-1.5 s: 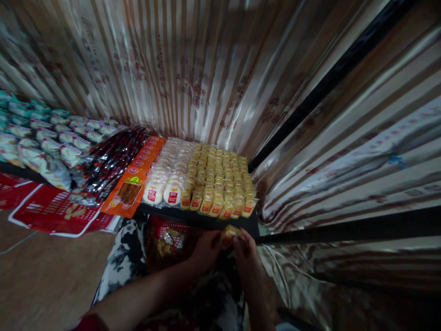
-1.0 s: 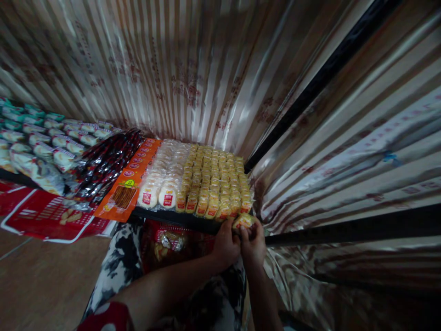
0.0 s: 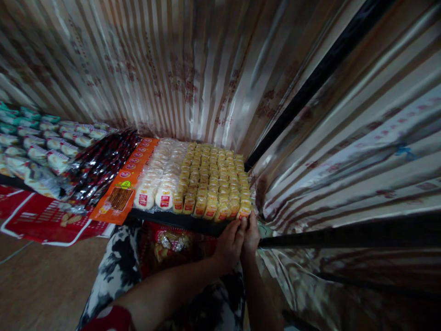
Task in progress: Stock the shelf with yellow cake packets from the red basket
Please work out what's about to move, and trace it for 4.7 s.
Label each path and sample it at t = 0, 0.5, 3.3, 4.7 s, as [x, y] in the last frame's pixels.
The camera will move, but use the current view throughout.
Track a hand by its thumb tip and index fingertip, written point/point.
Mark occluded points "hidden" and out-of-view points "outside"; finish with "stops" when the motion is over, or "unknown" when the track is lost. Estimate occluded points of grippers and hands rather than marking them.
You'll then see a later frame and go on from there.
left hand: [241, 231]/[242, 222] [238, 229]/[239, 219] [182, 246]/[182, 254] [218, 241]/[224, 230]
right hand: [245, 218]/[249, 209] [244, 217]/[247, 208] [178, 254]/[173, 248] [242, 242]/[238, 232]

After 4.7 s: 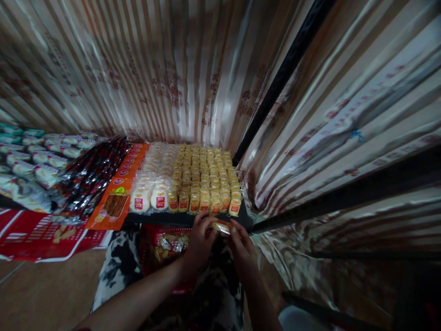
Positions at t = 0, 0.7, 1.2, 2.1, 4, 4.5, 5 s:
yellow cake packet: [220, 226] [225, 226] [229, 218] [226, 210] stops
left hand: [213, 231]/[217, 221] [215, 230]/[216, 219] [220, 236]/[221, 223] [223, 233]/[229, 219] [187, 232]/[197, 239] unknown
right hand: [234, 229]/[230, 222] [234, 227]/[237, 224] [234, 219]/[236, 212] [232, 215]/[233, 210] [186, 231]/[187, 231] [188, 228]/[186, 228] [179, 241]/[173, 237]

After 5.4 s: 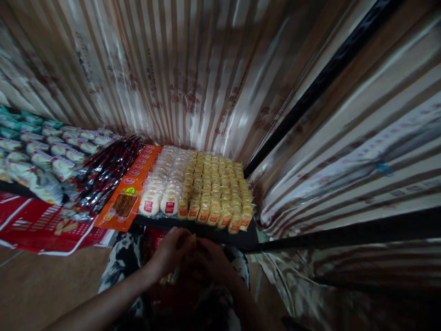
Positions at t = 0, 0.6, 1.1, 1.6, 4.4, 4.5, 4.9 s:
yellow cake packet: [189, 241] [248, 176] [256, 168] hidden [247, 173] stops
yellow cake packet: hidden hidden hidden hidden hidden [184, 253] [194, 237]
left hand: [190, 243]/[190, 236] [249, 174]/[251, 171] [256, 168]/[257, 164] [254, 176]/[253, 176] unknown
right hand: [197, 252]/[189, 244] [262, 191]/[256, 186] [250, 185]/[247, 183] [249, 185]/[247, 184] [187, 250]/[182, 245] [188, 252]/[184, 247] [205, 234]/[200, 228]

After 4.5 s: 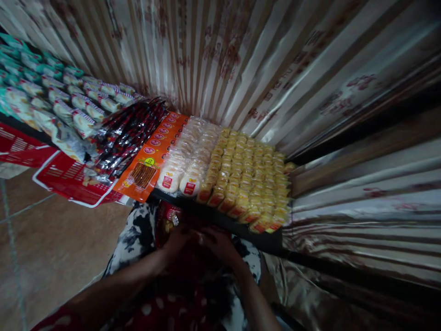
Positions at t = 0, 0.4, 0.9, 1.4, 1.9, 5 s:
yellow cake packet: [198, 236] [214, 228] [247, 213] [298, 183] [309, 165] hidden
left hand: [195, 232]/[196, 227] [209, 233]/[210, 220] [241, 217]/[241, 207] [301, 187]/[303, 175] [306, 170]/[307, 163] [310, 178]/[316, 177]
right hand: [202, 237]/[198, 230] [228, 230]/[222, 220] [267, 213]/[269, 201] [322, 196]/[316, 186] [299, 197]/[290, 190] [332, 180]/[314, 175]

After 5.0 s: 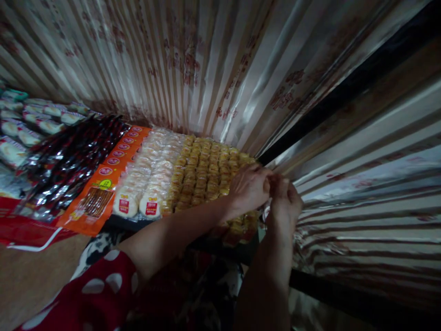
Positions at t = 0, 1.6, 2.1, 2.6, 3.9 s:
yellow cake packet: hidden hidden hidden [148, 275] [260, 156]

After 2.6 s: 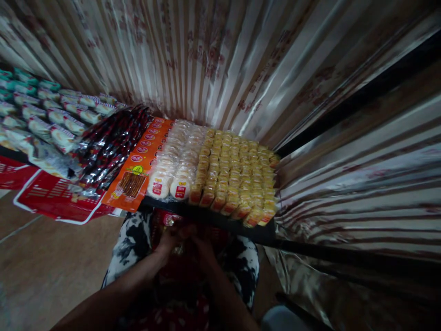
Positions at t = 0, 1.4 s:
yellow cake packet: [179, 247] [286, 148]
left hand: [189, 234]/[182, 232] [288, 154]/[284, 147]
right hand: [190, 232]/[191, 230] [296, 177]/[288, 174]

